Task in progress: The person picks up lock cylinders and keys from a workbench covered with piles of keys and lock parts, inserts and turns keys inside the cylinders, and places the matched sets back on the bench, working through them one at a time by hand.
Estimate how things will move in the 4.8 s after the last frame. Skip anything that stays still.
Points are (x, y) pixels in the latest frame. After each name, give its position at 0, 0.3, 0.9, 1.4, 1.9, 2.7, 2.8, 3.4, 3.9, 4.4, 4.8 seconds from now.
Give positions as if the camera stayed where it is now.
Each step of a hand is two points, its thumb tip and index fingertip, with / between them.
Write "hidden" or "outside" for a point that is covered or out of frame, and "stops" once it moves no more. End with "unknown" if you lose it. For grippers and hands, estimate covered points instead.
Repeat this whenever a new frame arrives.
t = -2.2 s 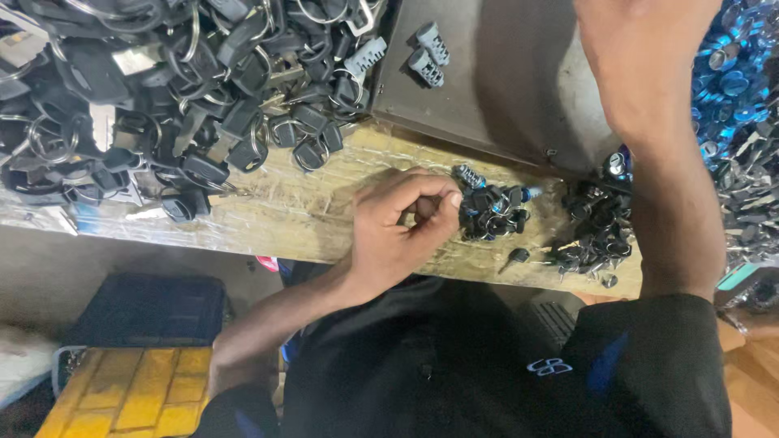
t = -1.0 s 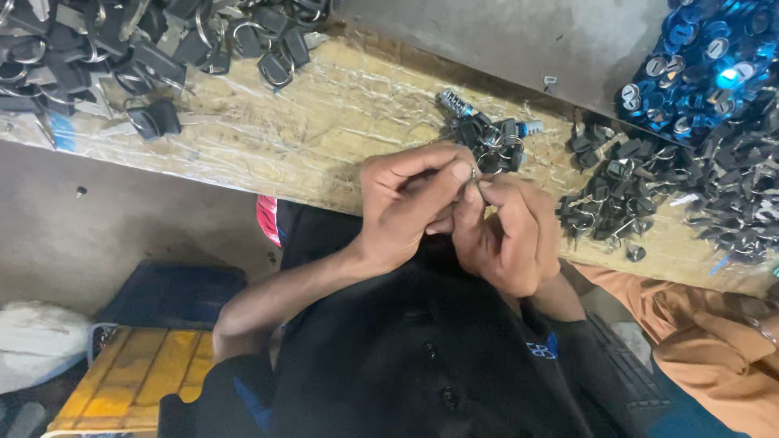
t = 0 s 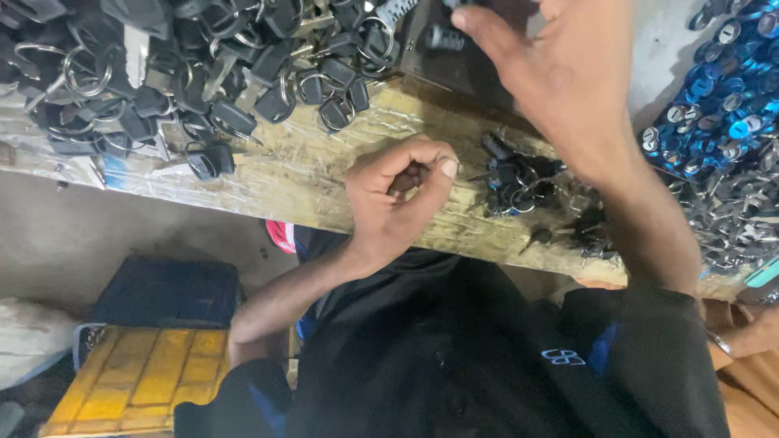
grey lock cylinder: (453, 4) (526, 118) (515, 208) (533, 218) (439, 174) (450, 172) (445, 164) hidden hidden hidden hidden
bunch of black keys with lock cylinders: (519, 181) (519, 181) (519, 181) (519, 181) (519, 181) (519, 181) (519, 181) (519, 181) (519, 181) (517, 186) (526, 203)
blue lock cap: hidden hidden hidden hidden hidden (606, 44) (613, 45) (470, 271) (444, 216) (460, 181) (474, 193)
left hand: (451, 163)/(447, 166) (470, 166)/(480, 175) (507, 202)/(498, 212) (533, 236)/(530, 215) (439, 175)/(441, 163) (449, 168)/(450, 158) (443, 163)/(445, 154) (478, 272)/(470, 255) (455, 206)/(462, 190) (471, 185)/(476, 173) (463, 198)/(491, 187)
right hand: (484, 26)/(502, 2) (526, 121)/(534, 98) (503, 214)/(529, 199) (511, 219)/(532, 202) (690, 120)/(699, 114) (619, 55)/(632, 58) (619, 58)/(625, 50) (476, 279)/(488, 258) (470, 234)/(479, 218) (552, 206)/(568, 191) (540, 220)/(550, 220)

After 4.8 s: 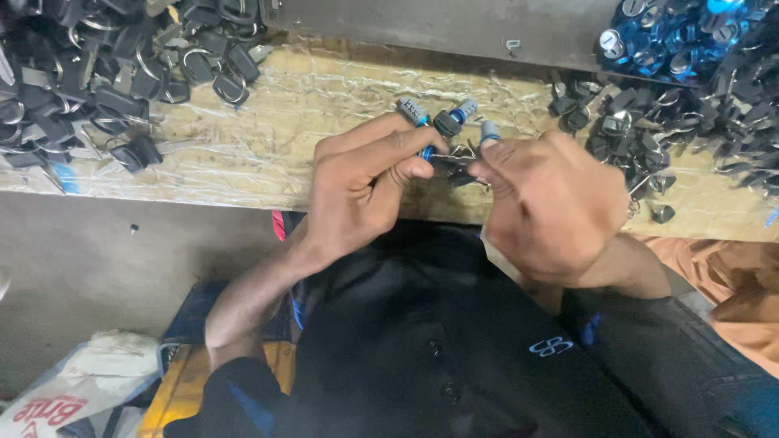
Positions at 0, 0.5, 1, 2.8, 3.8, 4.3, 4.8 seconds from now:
grey lock cylinder: hidden hidden (450, 154) (413, 125) stops
bunch of black keys with lock cylinders: (455, 144) (445, 124) (455, 135) (444, 120) stops
blue lock cap: (427, 152) (430, 137) (474, 156) (430, 125) stops
left hand: (411, 158)/(433, 139) (414, 151)/(428, 130) (452, 186)/(419, 84) (407, 137)/(410, 123) (392, 137)/(396, 144) (461, 168)/(461, 168) (468, 171)/(461, 179)
right hand: (485, 162)/(490, 158) (457, 139)/(465, 140) (490, 139)/(487, 139) unknown

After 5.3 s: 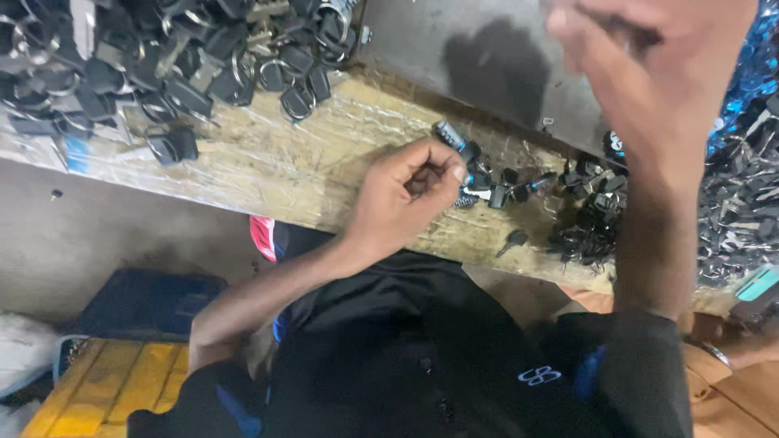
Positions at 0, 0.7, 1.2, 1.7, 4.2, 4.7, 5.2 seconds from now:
left hand: (463, 177)/(461, 176) (455, 169)/(451, 169) (447, 147)/(448, 146) (442, 148)/(447, 150) (450, 97)/(466, 101) (446, 83)/(461, 87) (449, 76)/(462, 88)

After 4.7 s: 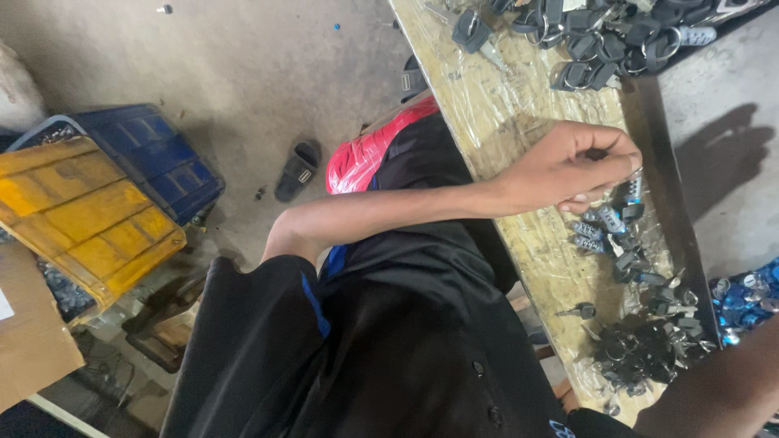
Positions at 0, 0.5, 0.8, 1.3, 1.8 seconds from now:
grey lock cylinder: hidden outside outside outside (770, 97)
tiny metal lock part: hidden (648, 167) (660, 158) (655, 153) (650, 151)
left hand: (633, 168)/(637, 180) (643, 165)/(639, 180) (662, 154)/(661, 165) (661, 148)/(657, 162) (654, 148)/(651, 162)

